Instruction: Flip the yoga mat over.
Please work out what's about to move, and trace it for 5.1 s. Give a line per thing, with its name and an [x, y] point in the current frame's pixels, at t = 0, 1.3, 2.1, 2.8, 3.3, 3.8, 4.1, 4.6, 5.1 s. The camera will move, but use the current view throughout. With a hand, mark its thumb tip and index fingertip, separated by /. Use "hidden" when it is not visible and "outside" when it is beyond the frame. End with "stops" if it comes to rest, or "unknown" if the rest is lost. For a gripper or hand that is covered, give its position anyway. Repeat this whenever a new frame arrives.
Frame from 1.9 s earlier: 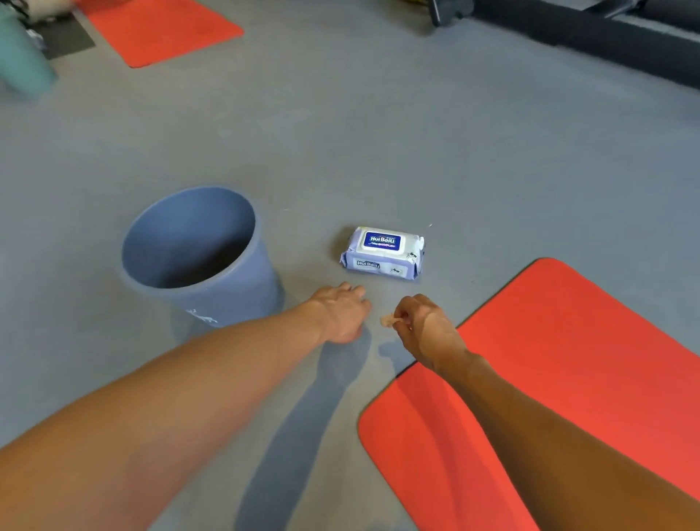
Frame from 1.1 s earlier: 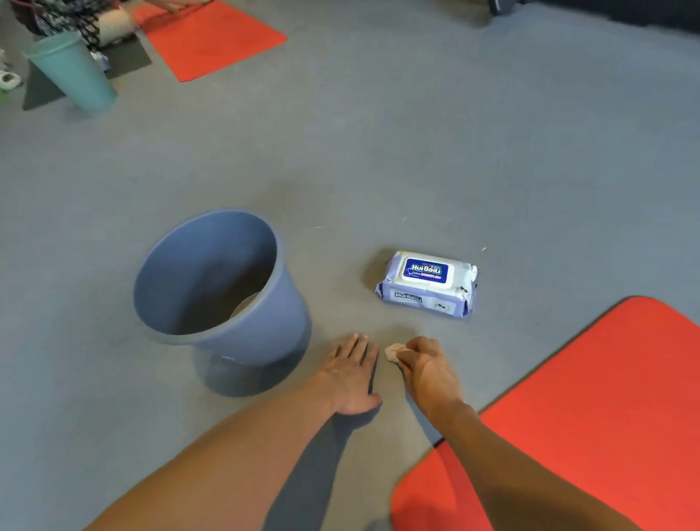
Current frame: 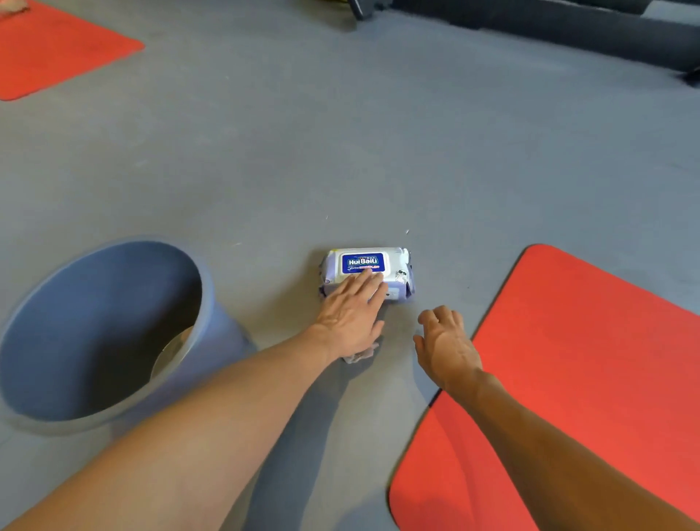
red yoga mat: [580, 389] outside hidden hidden hidden hidden hidden hidden hidden
left hand: [384, 317]/[383, 278] [433, 387]/[446, 356] outside outside outside outside outside outside unknown
right hand: [419, 332]/[423, 320] [436, 439]/[430, 412] outside outside outside outside outside outside outside

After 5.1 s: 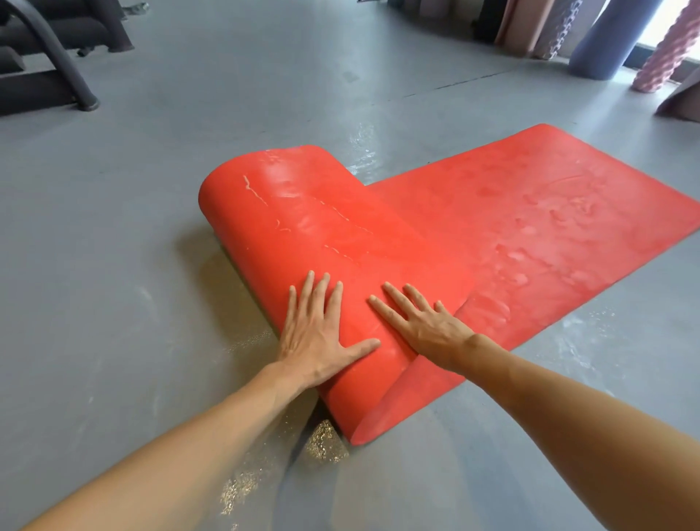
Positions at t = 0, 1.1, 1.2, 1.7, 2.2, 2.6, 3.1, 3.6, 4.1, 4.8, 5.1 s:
red yoga mat: [427, 257] [475, 238] [473, 238] [415, 254] [216, 339] [125, 372] [300, 340] [367, 323] [411, 314] [385, 334] [359, 331]
left hand: [379, 338]/[338, 276] [404, 394]/[415, 314] [388, 394]/[405, 315] [338, 384]/[367, 321] outside/[67, 405] outside [198, 491]/[195, 384] [308, 450]/[299, 354] [364, 421]/[353, 337] [277, 485]/[273, 403] [198, 517]/[236, 420]
right hand: [418, 329]/[376, 295] [465, 322]/[432, 284] [453, 322]/[420, 287] [430, 325]/[371, 294] [167, 383]/[97, 365] [89, 410]/outside [312, 368]/[250, 349] [433, 320]/[383, 297] [428, 358]/[379, 317] [385, 365]/[324, 350] [359, 367]/[285, 360]

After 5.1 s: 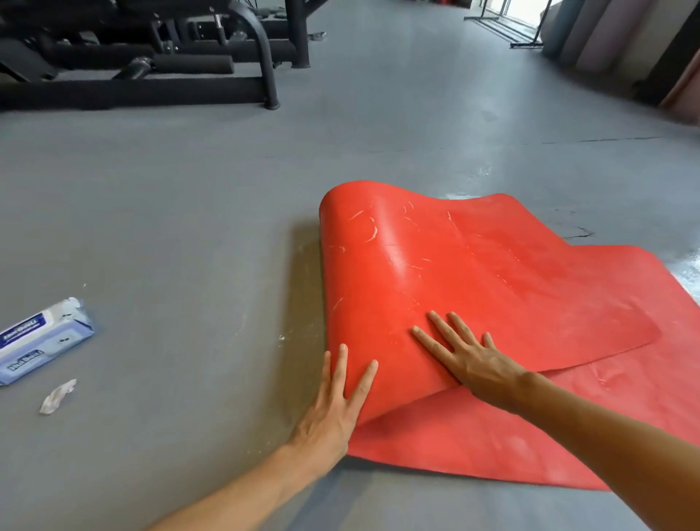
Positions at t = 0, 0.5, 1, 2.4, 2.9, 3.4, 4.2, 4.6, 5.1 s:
red yoga mat: [487, 323] [391, 296] [324, 304] [390, 311] [445, 310] [470, 311] [447, 311] [428, 317] [440, 315]
left hand: [325, 417]/[374, 356] [200, 348]/[266, 302] [97, 375]/[176, 324] [322, 375]/[366, 340] [452, 381]/[463, 330] [466, 381]/[456, 338] [346, 410]/[361, 329] [337, 418]/[341, 337] [359, 418]/[340, 344]
right hand: [471, 356]/[416, 327] [358, 329]/[314, 301] [280, 324]/[241, 302] [428, 344]/[394, 313] [558, 333]/[523, 306] [568, 356]/[531, 315] [442, 371]/[415, 311] [397, 377]/[355, 334] [412, 373]/[370, 334]

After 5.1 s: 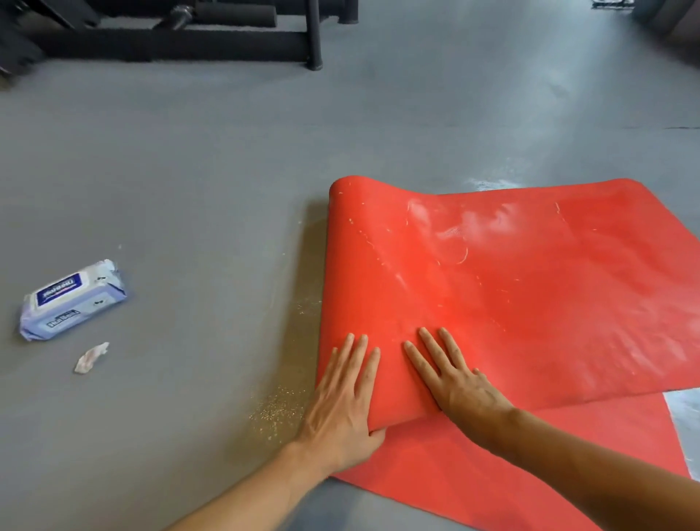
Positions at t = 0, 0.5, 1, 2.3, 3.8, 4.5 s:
red yoga mat: [492, 328] [482, 342] [398, 342] [442, 312] [542, 342] [497, 390]
left hand: [389, 429]/[374, 346] [293, 441]/[305, 372] [188, 290]/[258, 258] [438, 408]/[417, 346] [568, 467]/[563, 396] [296, 491]/[326, 411]
right hand: [450, 386]/[409, 339] [433, 400]/[385, 342] [384, 338]/[346, 263] [541, 383]/[513, 340] [583, 470]/[568, 401] [410, 498]/[352, 416]

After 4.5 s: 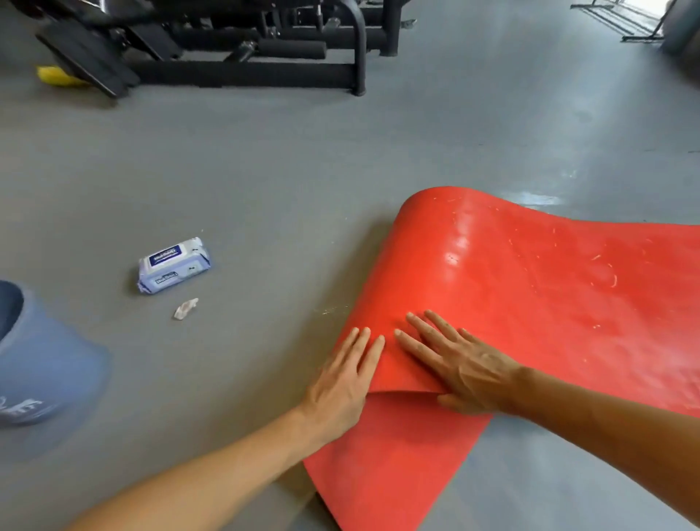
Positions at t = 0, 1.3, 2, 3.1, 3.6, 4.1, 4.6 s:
red yoga mat: [503, 317] [419, 280] [390, 273] [375, 331] [376, 342] [377, 343] [380, 352]
left hand: [352, 393]/[377, 333] [197, 322]/[221, 276] [165, 318]/[199, 297] [188, 451]/[238, 421] [227, 475]/[240, 407] [288, 414]/[284, 354] [292, 411]/[288, 353]
right hand: [437, 395]/[399, 329] [358, 321]/[316, 277] [362, 335]/[318, 304] [292, 404]/[307, 377] [294, 396]/[294, 357] [377, 369]/[401, 343] [445, 353]/[474, 344]

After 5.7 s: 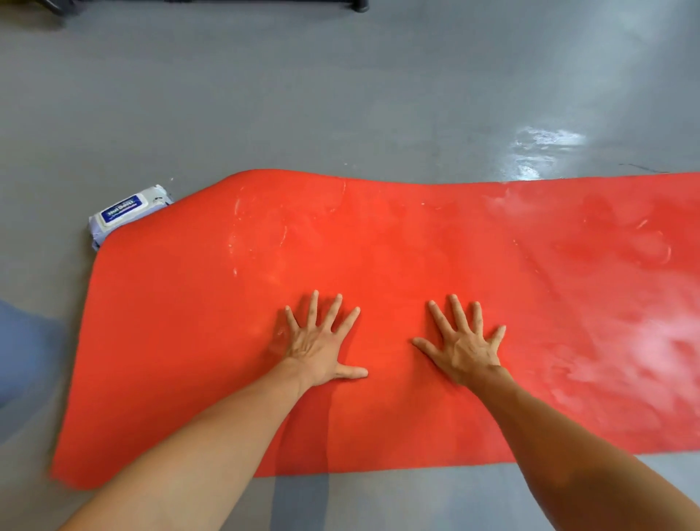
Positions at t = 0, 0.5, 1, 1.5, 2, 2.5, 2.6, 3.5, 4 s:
red yoga mat: [405, 323] [429, 324] [369, 317] [310, 313] [292, 302] [261, 290] [252, 289] [284, 289] [261, 287]
left hand: [369, 371]/[356, 305] [400, 375]/[392, 312] [282, 388]/[266, 329] [190, 328]/[175, 280] [136, 275]/[133, 274] [123, 296]/[124, 277] [109, 302]/[120, 283] [100, 306]/[131, 272] [126, 298]/[143, 261]
right hand: [415, 339]/[433, 302] [455, 330]/[488, 310] [267, 362]/[270, 322] [188, 319]/[195, 280] [175, 299]/[179, 266] [147, 275]/[107, 256] [138, 280]/[109, 267] [143, 297]/[139, 265] [159, 282]/[129, 268]

